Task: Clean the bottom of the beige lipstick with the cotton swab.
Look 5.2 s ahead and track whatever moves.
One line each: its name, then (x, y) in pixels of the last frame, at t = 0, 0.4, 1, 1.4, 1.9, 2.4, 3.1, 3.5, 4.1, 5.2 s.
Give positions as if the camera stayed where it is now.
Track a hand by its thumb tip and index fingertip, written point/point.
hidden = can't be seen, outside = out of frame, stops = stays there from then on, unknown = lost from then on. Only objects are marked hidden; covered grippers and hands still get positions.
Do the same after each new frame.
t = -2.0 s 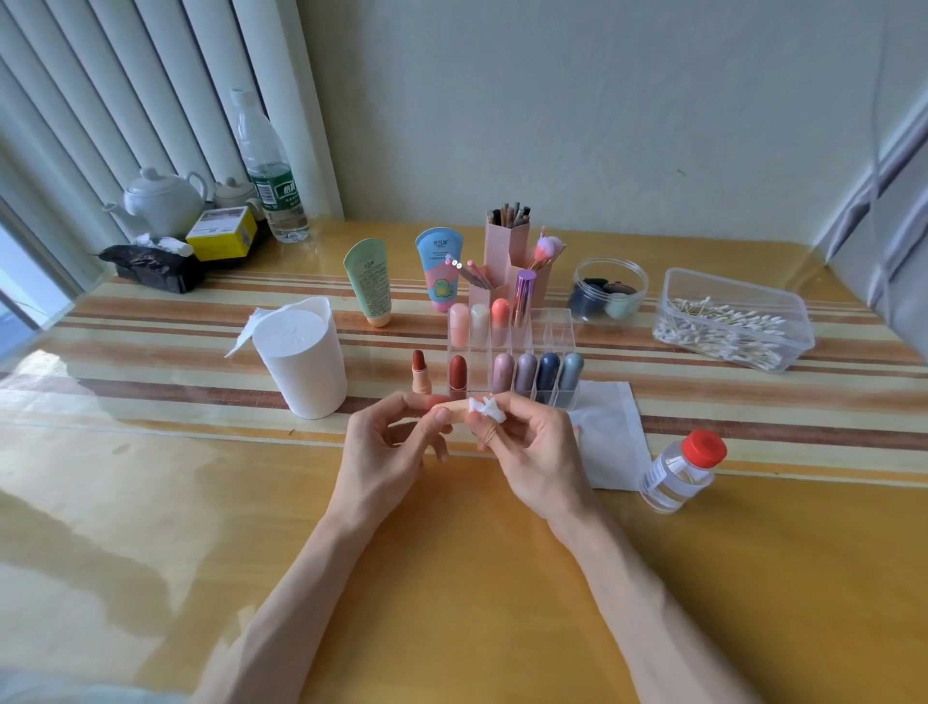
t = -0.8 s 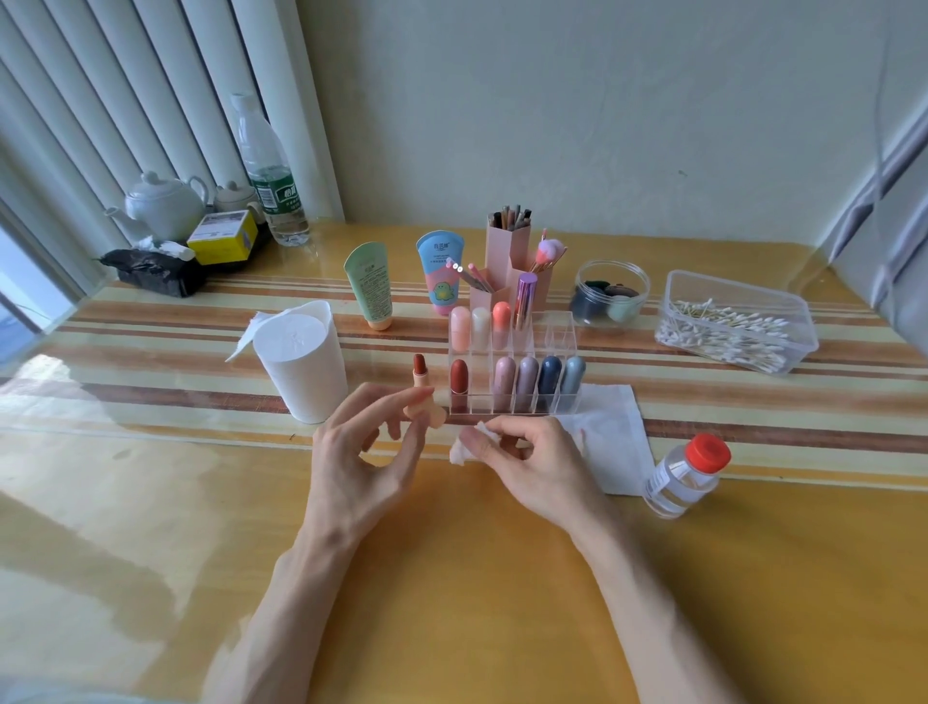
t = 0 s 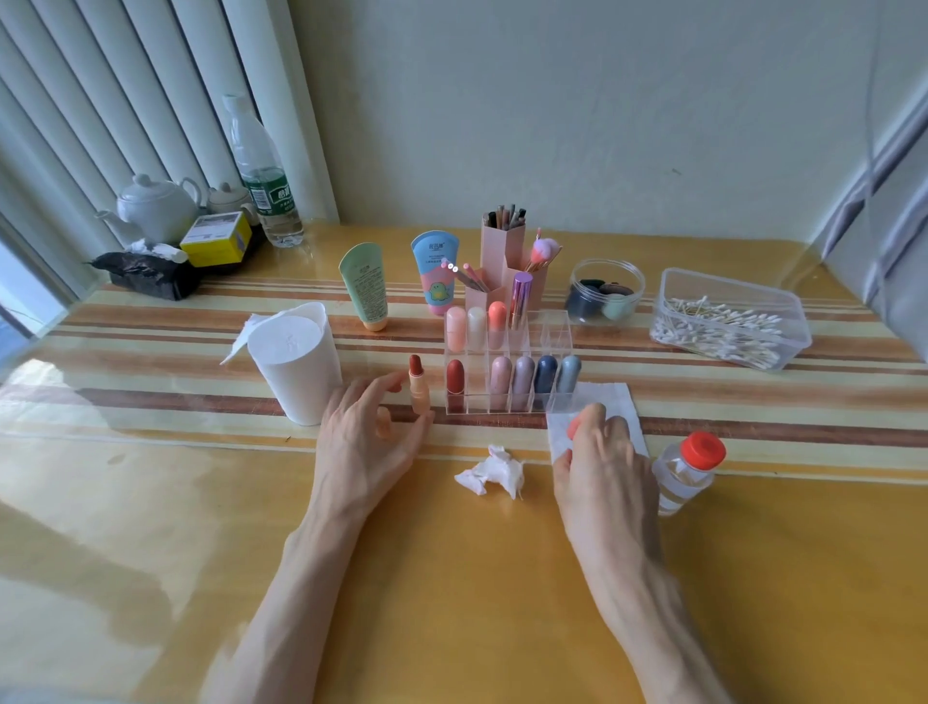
beige lipstick: (418, 385) (419, 386) (437, 374) (448, 384) (454, 394) (458, 400) stops
cotton swab: hidden hidden (522, 406) (470, 400) (468, 413) (472, 417) stops
left hand: (421, 417)/(401, 381) (430, 407)/(416, 395) (454, 408)/(462, 413) (458, 414)/(472, 423) (470, 425)/(477, 408) (463, 429)/(462, 420) (467, 426)/(473, 419) (474, 432)/(462, 410) (468, 431)/(456, 399) (465, 427)/(460, 410)
right hand: (572, 451)/(578, 438) (579, 449)/(587, 440) (536, 429)/(537, 424) (484, 405)/(485, 399) (476, 417)/(479, 415) (480, 420)/(472, 409) stops

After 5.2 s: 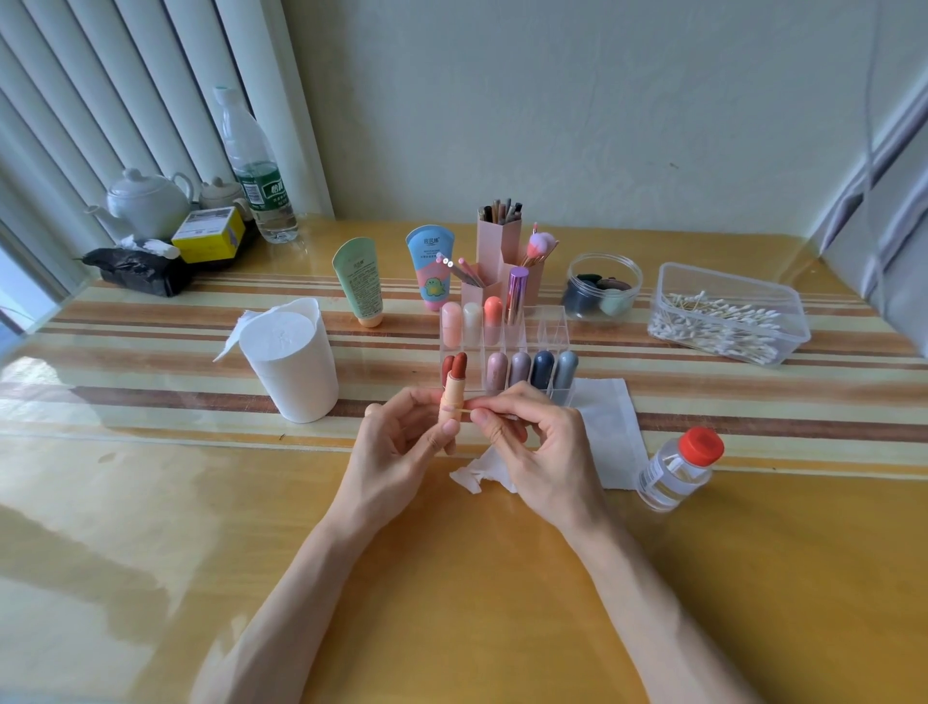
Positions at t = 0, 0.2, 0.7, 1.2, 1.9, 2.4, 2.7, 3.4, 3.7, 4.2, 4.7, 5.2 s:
cotton swab: (471, 411) (470, 415) (473, 412) (489, 404) (490, 413) (490, 413) (490, 415) (488, 414) (491, 416) (486, 416) (490, 415) (494, 416)

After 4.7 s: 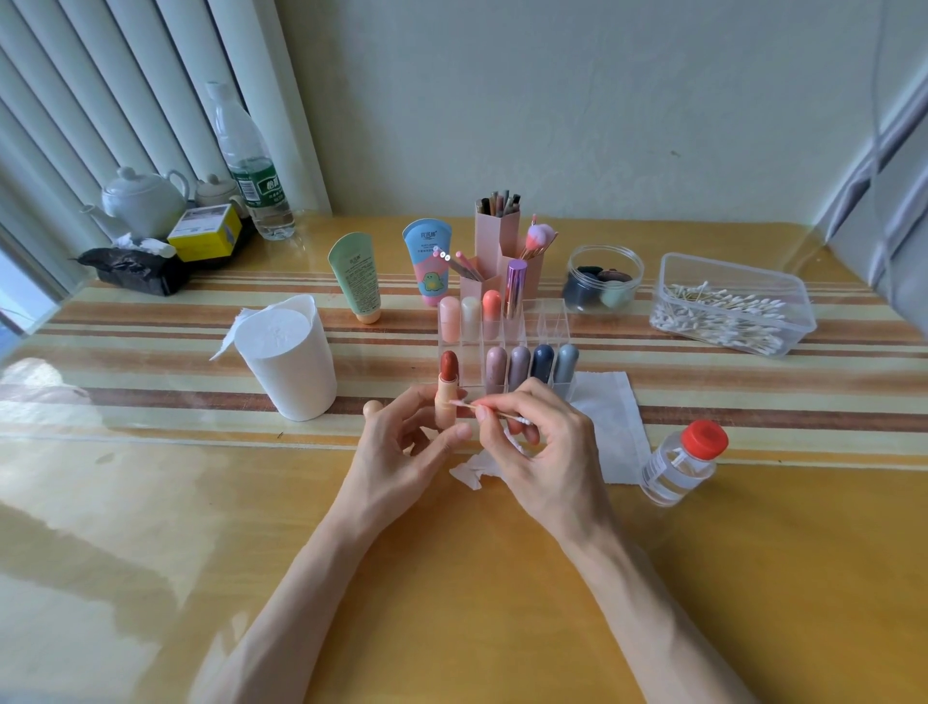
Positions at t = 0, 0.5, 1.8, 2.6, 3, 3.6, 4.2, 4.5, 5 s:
beige lipstick: (447, 395) (446, 391) (449, 401) (411, 366) stops
beige lipstick cap: (373, 408) (373, 408) (373, 408) (373, 408) (373, 408) (373, 408) (373, 408) (390, 410) (440, 409)
cotton swab: (489, 411) (493, 411) (496, 409) (517, 394) (497, 389) (504, 389) (500, 390) (487, 397) (470, 407)
left hand: (462, 416)/(460, 398) (455, 413)/(459, 388) (452, 419)/(459, 416) (425, 384)/(409, 369) (420, 388)/(407, 370) (425, 380)/(412, 370) (412, 409)/(371, 357) (387, 401)/(386, 395) (425, 400)/(432, 397)
right hand: (486, 409)/(480, 407) (489, 410)/(482, 408) (491, 410)/(484, 405) (513, 390)/(508, 387) (505, 394)/(500, 382) (520, 399)/(508, 379) (511, 397)/(504, 383) (502, 398)/(495, 392) (491, 404)/(487, 406)

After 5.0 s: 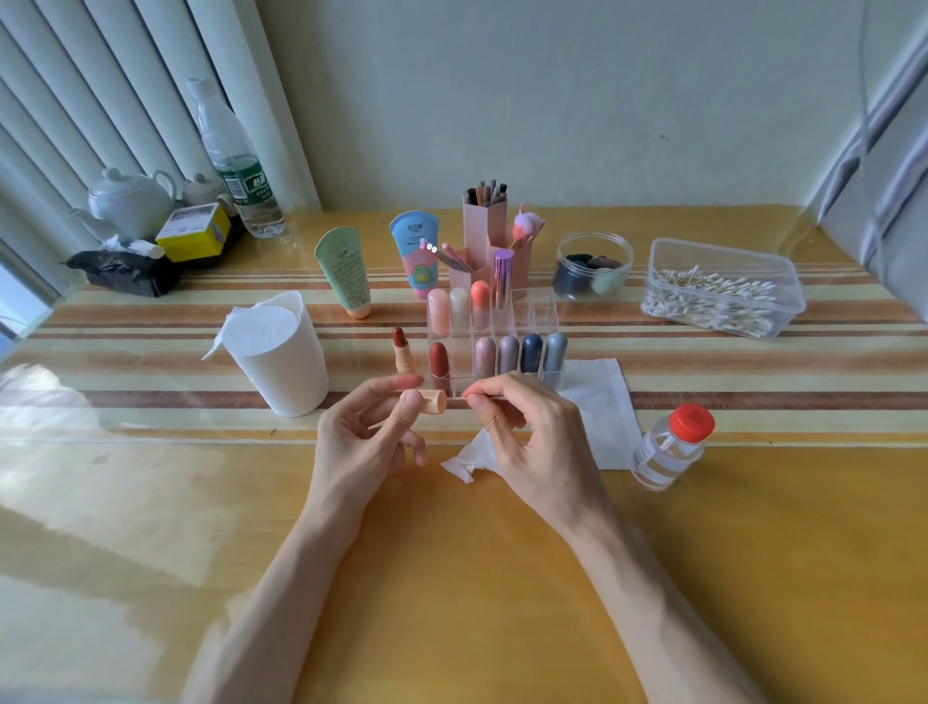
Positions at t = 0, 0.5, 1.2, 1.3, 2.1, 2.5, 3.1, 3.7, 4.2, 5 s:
left hand: (413, 392)/(421, 390) (410, 399)/(423, 396) (412, 397)/(420, 399) (415, 400)/(423, 400) (406, 397)/(420, 399) (406, 397)/(418, 399) (408, 398)/(423, 401) (406, 398)/(417, 399) (410, 403)/(422, 403) (429, 420)/(417, 404)
right hand: (479, 394)/(475, 397) (472, 404)/(465, 401) (463, 413)/(462, 411) (468, 409)/(465, 409) (470, 404)/(465, 417) (468, 407)/(459, 413) (473, 399)/(464, 407) (471, 406)/(465, 409) (472, 401)/(463, 409) (476, 422)/(480, 428)

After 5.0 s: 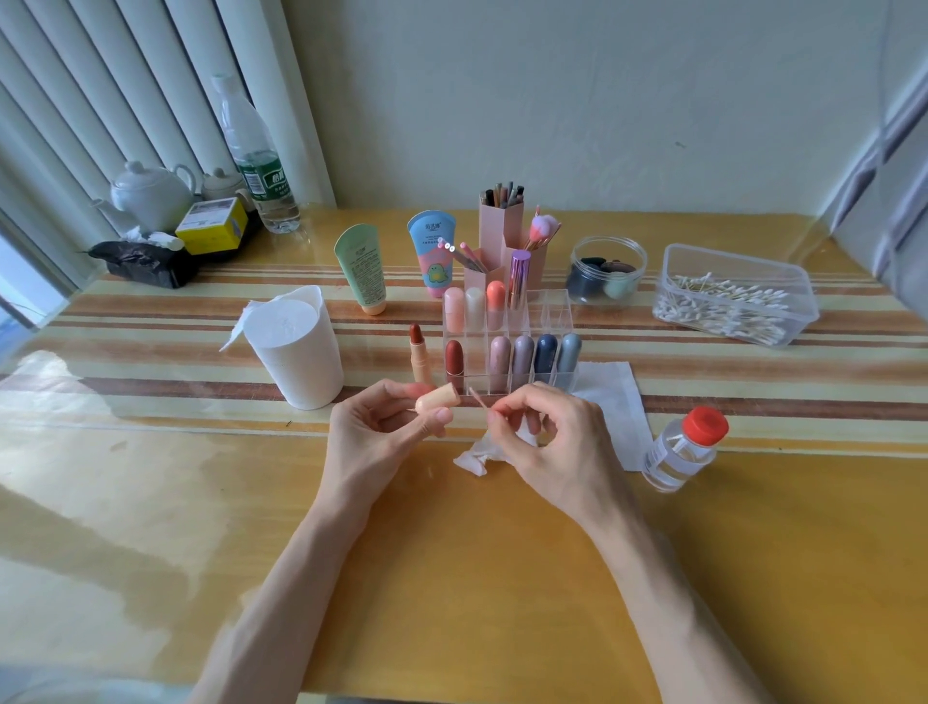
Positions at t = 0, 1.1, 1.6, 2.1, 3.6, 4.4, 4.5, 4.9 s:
beige lipstick: (419, 354) (419, 354) (418, 349) (427, 352) (463, 393) (490, 377) (486, 382) (487, 398)
beige lipstick cap: (438, 399) (398, 396) (382, 381) (382, 376) (397, 401) (434, 384) (431, 386) (442, 392)
left hand: (446, 415)/(433, 399) (423, 392)/(414, 383) (420, 355)/(400, 336) (426, 343)/(427, 348) (456, 382)/(448, 393) (447, 389)/(440, 375) (450, 393)/(443, 379) (463, 408)/(461, 382)
right hand: (492, 418)/(496, 425) (570, 421)/(578, 433) (528, 398)/(549, 413) (501, 396)/(513, 401) (467, 419)/(479, 399) (499, 389)/(498, 368) (495, 393)/(497, 371) (480, 414)/(481, 383)

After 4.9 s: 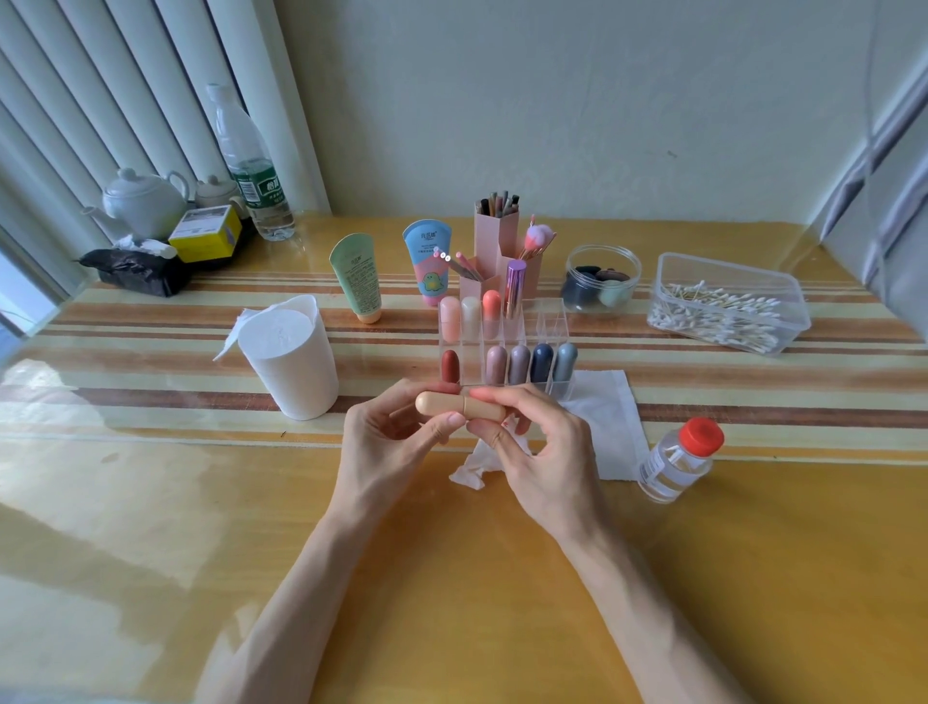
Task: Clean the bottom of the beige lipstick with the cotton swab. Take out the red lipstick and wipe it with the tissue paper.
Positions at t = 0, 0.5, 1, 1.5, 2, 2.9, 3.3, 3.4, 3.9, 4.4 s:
beige lipstick: (483, 409) (478, 381) stops
beige lipstick cap: (438, 404) (446, 362) (475, 360) stops
red lipstick: (450, 377) (451, 378) (453, 379) (455, 379) (477, 414) (464, 405) (457, 413) (457, 409) (451, 408) (449, 417)
red lipstick cap: (450, 361) (450, 361) (450, 361) (440, 356) (450, 397) hidden hidden hidden hidden hidden
left hand: (458, 419)/(456, 393) (471, 379)/(449, 345) (483, 381)/(473, 345) (441, 368)/(442, 331) (456, 398)/(449, 385) (458, 412)/(452, 388) (444, 410)/(450, 402) (438, 406)/(447, 400) (436, 403)/(449, 405) (437, 407)/(452, 405)
right hand: (475, 425)/(476, 394) (520, 393)/(512, 378) (537, 401)/(526, 383) (527, 408)/(520, 390) (473, 426)/(478, 400) (469, 420)/(476, 402) (475, 418)/(457, 404) (464, 428)/(464, 405) (463, 429)/(464, 419) (476, 414)/(454, 446)

